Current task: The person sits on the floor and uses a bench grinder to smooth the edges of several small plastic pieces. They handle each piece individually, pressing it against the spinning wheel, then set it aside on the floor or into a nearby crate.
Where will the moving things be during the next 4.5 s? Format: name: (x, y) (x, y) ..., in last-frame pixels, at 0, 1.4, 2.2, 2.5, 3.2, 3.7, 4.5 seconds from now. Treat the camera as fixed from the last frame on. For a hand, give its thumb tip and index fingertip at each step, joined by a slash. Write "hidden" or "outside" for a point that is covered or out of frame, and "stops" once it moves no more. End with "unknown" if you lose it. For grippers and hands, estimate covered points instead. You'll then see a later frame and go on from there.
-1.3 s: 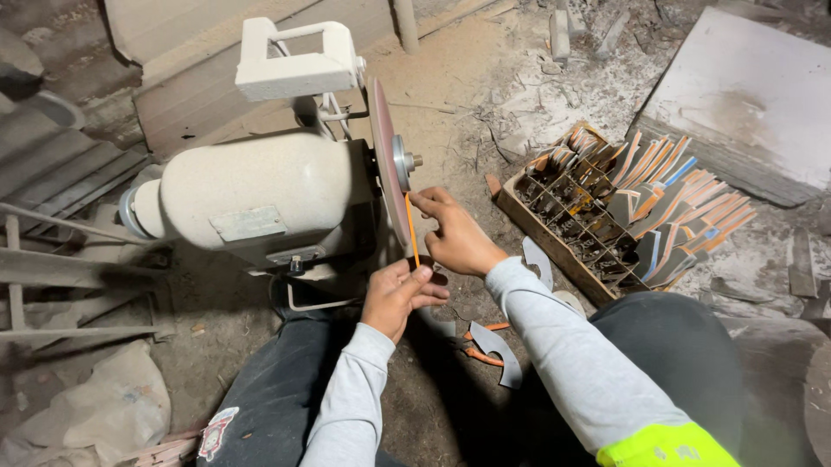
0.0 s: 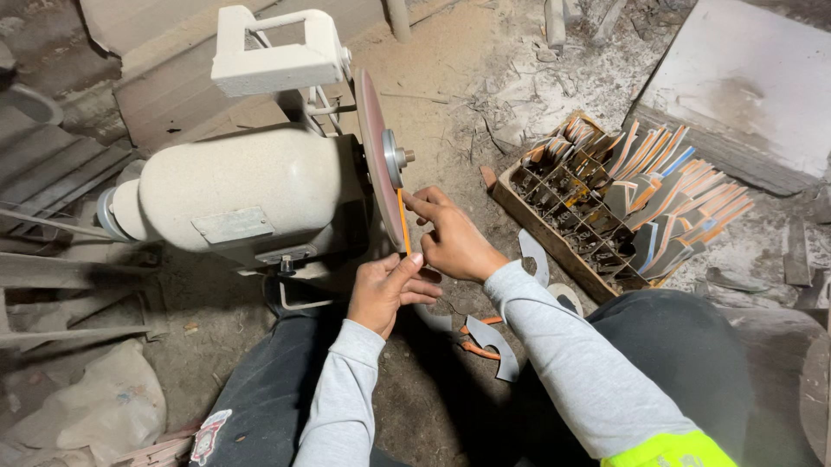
orange curved plastic piece: (405, 226) (420, 255) (446, 294) (445, 308) (434, 271) (403, 235) (404, 235)
left hand: (416, 256)/(426, 261) (430, 311)/(433, 307) (451, 351)/(443, 329) (430, 352)/(421, 336) (438, 328)/(414, 290) (419, 275)/(423, 256) (419, 278)/(423, 257)
right hand: (431, 239)/(400, 192) (446, 267)/(422, 222) (479, 304)/(441, 272) (482, 328)/(451, 278) (440, 275)/(444, 258) (430, 237)/(403, 198) (429, 248)/(404, 207)

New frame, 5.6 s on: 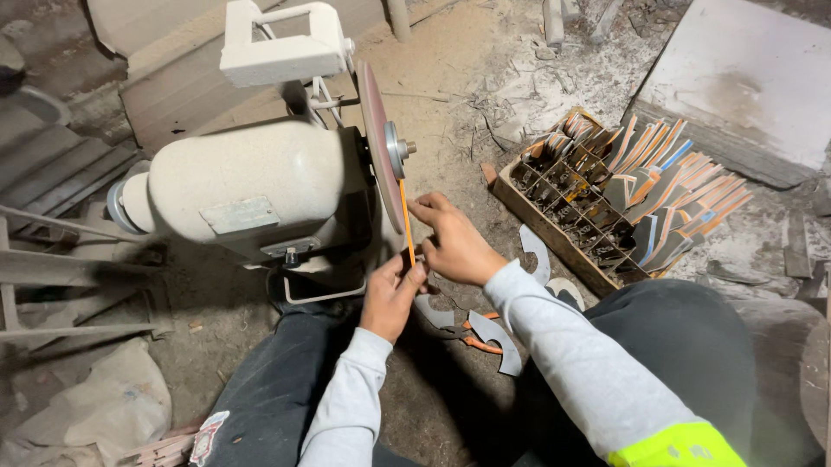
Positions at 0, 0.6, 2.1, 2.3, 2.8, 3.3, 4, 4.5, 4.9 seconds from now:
orange curved plastic piece: (408, 227) (427, 273) (442, 278) (427, 251) (439, 294) (458, 288) (413, 235) (418, 250) (413, 233)
left hand: (422, 267)/(428, 253) (451, 330)/(437, 298) (460, 341)/(444, 310) (448, 310)/(442, 281) (449, 357)/(438, 322) (446, 323)/(424, 266) (420, 259)/(431, 257) (432, 288)/(428, 264) (422, 255)/(430, 250)
right hand: (430, 241)/(409, 202) (461, 297)/(425, 264) (473, 304)/(449, 269) (447, 266)/(424, 226) (468, 329)/(442, 274) (475, 291)/(468, 272) (430, 232)/(405, 199) (446, 259)/(423, 234) (434, 226)/(407, 195)

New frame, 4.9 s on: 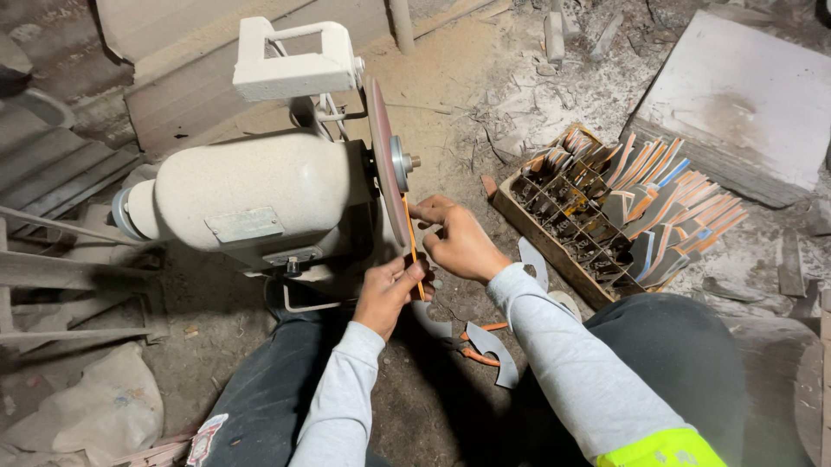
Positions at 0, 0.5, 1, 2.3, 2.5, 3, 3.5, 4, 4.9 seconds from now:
orange curved plastic piece: (413, 246) (435, 276) (417, 262) (424, 239) (408, 231) (444, 285) (450, 274) (454, 271) (449, 300)
left hand: (421, 268)/(429, 263) (413, 320)/(391, 281) (432, 296)/(433, 286) (438, 290)/(432, 268) (420, 267)/(426, 255) (438, 344)/(420, 310) (451, 336)/(430, 302) (444, 336)/(422, 297) (428, 311)/(415, 283)
right hand: (434, 240)/(408, 209) (478, 271)/(445, 267) (445, 257)/(418, 234) (440, 258)/(425, 231) (438, 242)/(410, 208) (474, 302)/(450, 284) (458, 279)/(454, 272) (463, 268)/(457, 255) (447, 297)/(448, 300)

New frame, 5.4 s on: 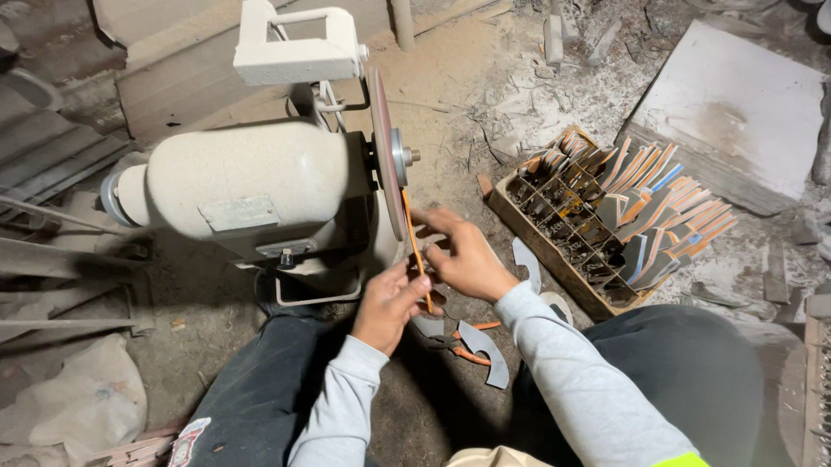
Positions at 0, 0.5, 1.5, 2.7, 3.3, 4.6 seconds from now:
orange curved plastic piece: (417, 252) (428, 285) (486, 345) stops
gray curved plastic piece: (430, 326) (430, 326) (401, 285) (419, 217) (428, 271) (430, 230)
left hand: (425, 280)/(430, 255) (437, 335)/(421, 294) (402, 340)/(386, 305) (416, 267)/(421, 273) (425, 319)/(407, 289) (422, 281)/(428, 269)
right hand: (434, 250)/(412, 212) (456, 256)/(442, 258) (418, 322)/(423, 306) (427, 232)/(407, 199) (460, 281)/(431, 254) (434, 245)/(411, 201)

